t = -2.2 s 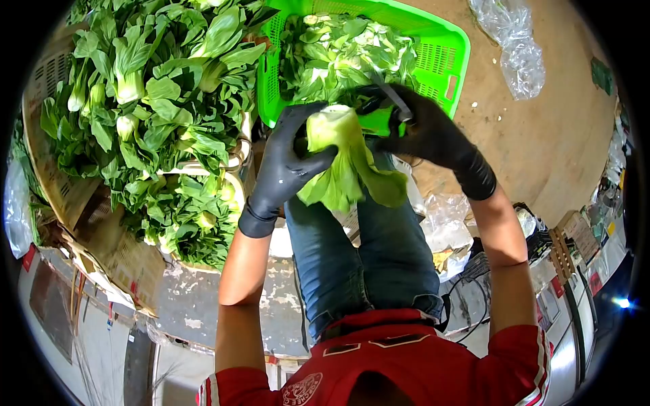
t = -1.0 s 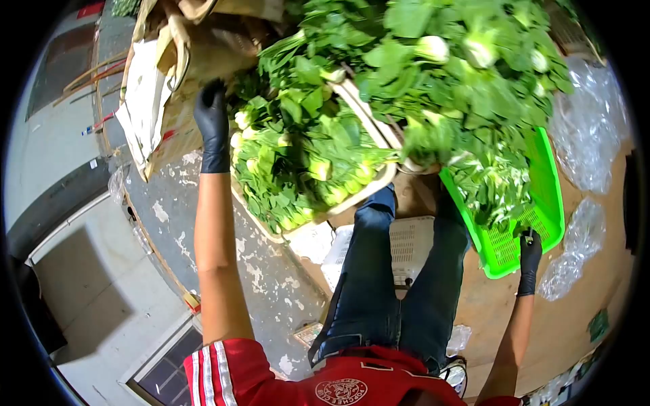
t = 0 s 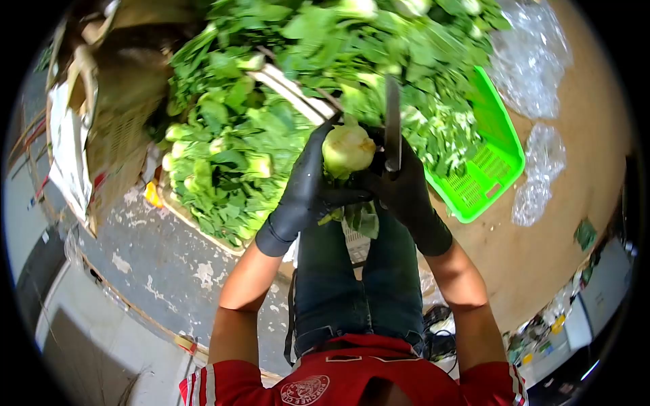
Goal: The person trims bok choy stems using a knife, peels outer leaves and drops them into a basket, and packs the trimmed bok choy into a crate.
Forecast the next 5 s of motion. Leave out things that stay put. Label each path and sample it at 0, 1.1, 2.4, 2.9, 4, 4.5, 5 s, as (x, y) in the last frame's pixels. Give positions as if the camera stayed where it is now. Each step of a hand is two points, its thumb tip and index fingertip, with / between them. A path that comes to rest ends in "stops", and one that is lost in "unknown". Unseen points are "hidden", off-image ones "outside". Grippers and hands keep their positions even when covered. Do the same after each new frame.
knife: (392, 127) (541, 185) (519, 150) (505, 162) (515, 171) (501, 184) (487, 192)
bok choy: (348, 157) (514, 206) (477, 196) (470, 199) (487, 203) (483, 194) (476, 160)
left hand: (370, 193)/(346, 125) (524, 190)/(519, 176) (488, 162)/(488, 167) (486, 177)/(481, 177) (497, 188)/(490, 171) (476, 208)/(489, 172) (484, 162)/(467, 115)
right hand: (355, 177)/(369, 134) (534, 191)/(536, 177) (510, 184)/(510, 163) (493, 195)/(494, 172) (499, 192)/(506, 180) (503, 198)/(505, 200) (481, 203)/(478, 210)

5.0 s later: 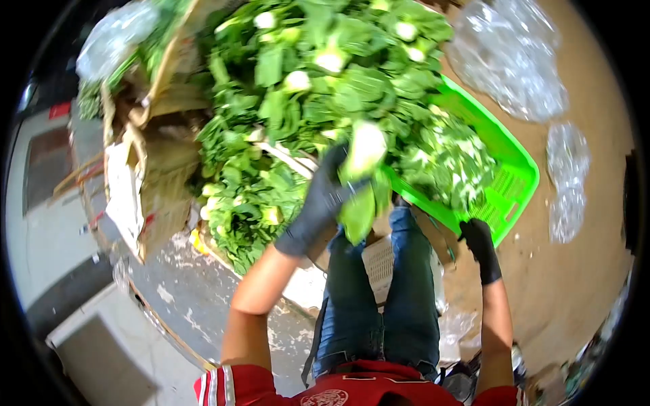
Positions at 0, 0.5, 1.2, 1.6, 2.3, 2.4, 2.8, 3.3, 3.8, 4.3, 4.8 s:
knife: (467, 210) (428, 212) (389, 216) (380, 215) (363, 216) (369, 215) (369, 217) (363, 218) (354, 205) (389, 211) (326, 219)
bok choy: (364, 175) (228, 185) hidden hidden hidden hidden hidden hidden hidden hidden hidden
bok choy: hidden (232, 141) (214, 132) hidden hidden hidden hidden hidden hidden hidden hidden
bok choy: hidden hidden hidden hidden (216, 159) (208, 140) (238, 162) hidden hidden hidden hidden
bok choy: hidden hidden hidden hidden hidden hidden hidden (231, 175) (278, 178) (222, 173) hidden
left hand: (362, 174)/(351, 141) (223, 179)/(220, 171) (220, 144)/(213, 133) (190, 126)/(184, 120) (213, 162)/(207, 149) (187, 142)/(195, 128) (242, 175)/(242, 166) (232, 175)/(232, 167) (260, 173)/(265, 161) (220, 178)/(215, 171) (216, 206)/(212, 189)
right hand: (460, 224)/(461, 231) (421, 223)/(424, 230) (382, 228)/(385, 236) (372, 227)/(376, 234) (357, 230)/(360, 234) (362, 229)/(366, 233) (365, 230)/(363, 234) (357, 229)/(358, 235) (355, 216)/(365, 217) (381, 218)/(384, 226) (325, 235)/(329, 235)

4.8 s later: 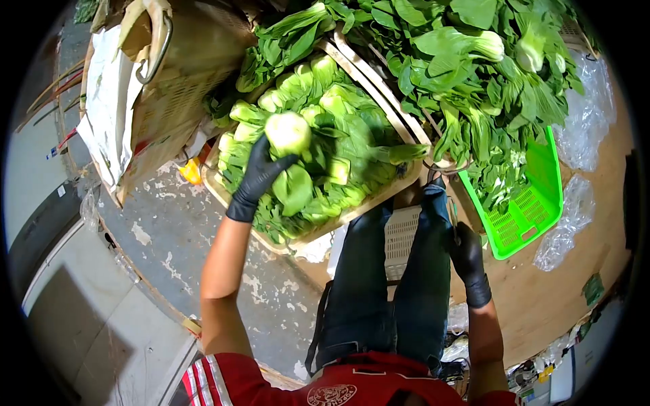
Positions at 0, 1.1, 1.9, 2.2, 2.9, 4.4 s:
knife: (453, 218) (564, 260) (559, 237) (568, 248) (564, 239) (407, 262)
bok choy: (289, 152) (559, 260) (547, 261) (556, 255) (548, 242) hidden
left hand: (299, 157)/(287, 122) (554, 273)/(568, 238) (552, 264)/(558, 235) (562, 254)/(563, 228) (551, 242)/(556, 222) (231, 87)/(223, 75)
right hand: (447, 238)/(452, 239) (557, 274)/(569, 253) (555, 257)/(558, 248) (566, 251)/(567, 246) (556, 252)/(557, 251) (408, 280)/(413, 281)

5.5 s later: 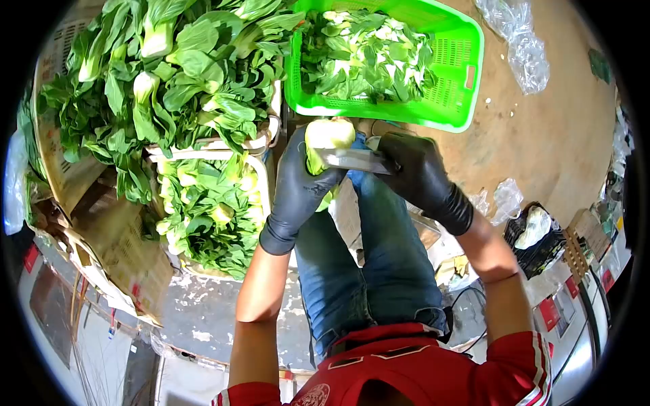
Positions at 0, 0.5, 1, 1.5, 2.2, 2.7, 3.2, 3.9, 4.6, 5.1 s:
knife: (353, 160) (424, 86) (409, 45) (411, 35) (410, 38) (355, 46) (369, 37) (400, 29) (413, 80) (356, 101)
bok choy: (328, 145) (373, 125) (398, 120) (400, 113) (370, 116) (350, 126) (344, 120) (337, 115) (292, 118) (169, 226)
left hand: (347, 169)/(327, 127) (385, 137)/(370, 100) (407, 108)/(390, 73) (398, 73)/(385, 63) (359, 100)/(353, 72) (362, 106)/(360, 88) (313, 86)/(329, 73) (352, 115)/(336, 78) (285, 107)/(268, 80) (158, 214)/(155, 207)
right hand: (371, 165)/(376, 155) (423, 101)/(427, 102) (414, 101)/(407, 75) (408, 77)/(418, 75) (418, 65)/(419, 53) (383, 84)/(387, 67) (367, 86)/(366, 60) (408, 56)/(415, 45) (412, 98)/(420, 102) (358, 115)/(366, 123)

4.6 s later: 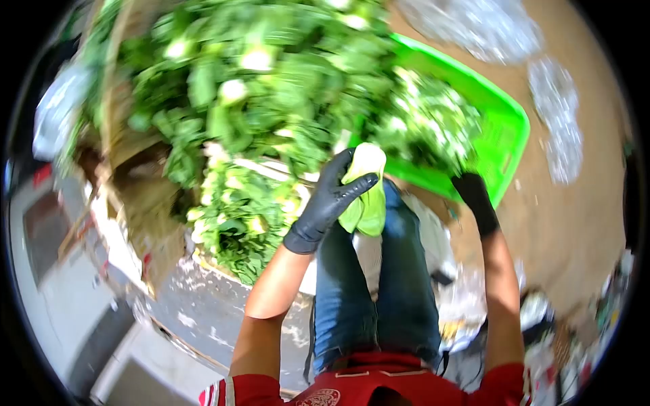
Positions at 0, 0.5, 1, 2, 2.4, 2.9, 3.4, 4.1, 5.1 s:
knife: (457, 164) (407, 173) (353, 203) (331, 206) (329, 207) (242, 234) (359, 237) (444, 215) (486, 162)
bok choy: (365, 188) (213, 221) hidden hidden hidden hidden hidden hidden hidden
bok choy: hidden (162, 177) (174, 163) hidden hidden hidden hidden hidden hidden
bok choy: hidden hidden (180, 210) (180, 210) (192, 212) (201, 247) (338, 243) (430, 226) (447, 201)
left hand: (364, 179)/(355, 149) (207, 208)/(204, 200) (188, 166)/(182, 159) (180, 215)/(175, 211) (198, 224)/(192, 220) (197, 263)/(181, 251) (344, 262)/(338, 231) (442, 241)/(440, 211) (467, 180)/(462, 173)
right hand: (452, 180)/(457, 184) (405, 185)/(409, 193) (352, 217)/(354, 225) (327, 220)/(331, 228) (324, 222)/(327, 228) (248, 251)/(237, 236) (358, 255)/(364, 240) (459, 225)/(463, 225) (476, 190)/(481, 172)

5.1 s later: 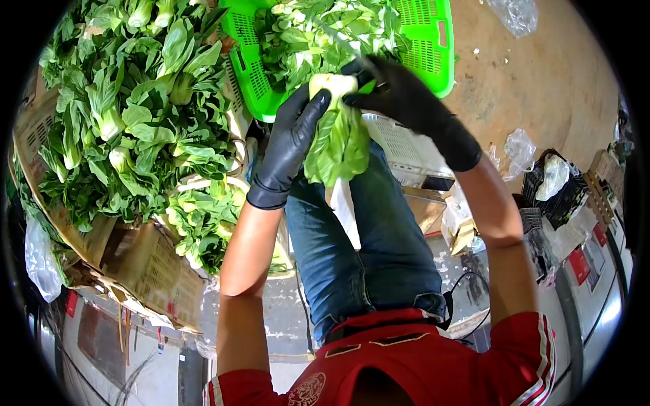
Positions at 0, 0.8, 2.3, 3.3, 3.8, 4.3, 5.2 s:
knife: (350, 51) (337, 30) (341, 53) (245, 196) (191, 257) (342, 68) (336, 26)
bok choy: (335, 127) (326, 102) (84, 195) hidden hidden hidden hidden
bok choy: hidden hidden hidden (177, 254) (179, 249) (244, 184) (396, 122)
left hand: (324, 95)/(328, 85) (336, 88)/(322, 60) (90, 233)/(86, 214) (180, 249)/(175, 260) (189, 253)/(167, 243) (270, 197)/(220, 163) (309, 69)/(287, 43)
right hand: (353, 96)/(358, 67) (343, 78)/(351, 69) (338, 86)/(339, 80) (246, 202)/(249, 198) (191, 253)/(188, 249) (335, 95)/(344, 98) (356, 78)/(344, 68)

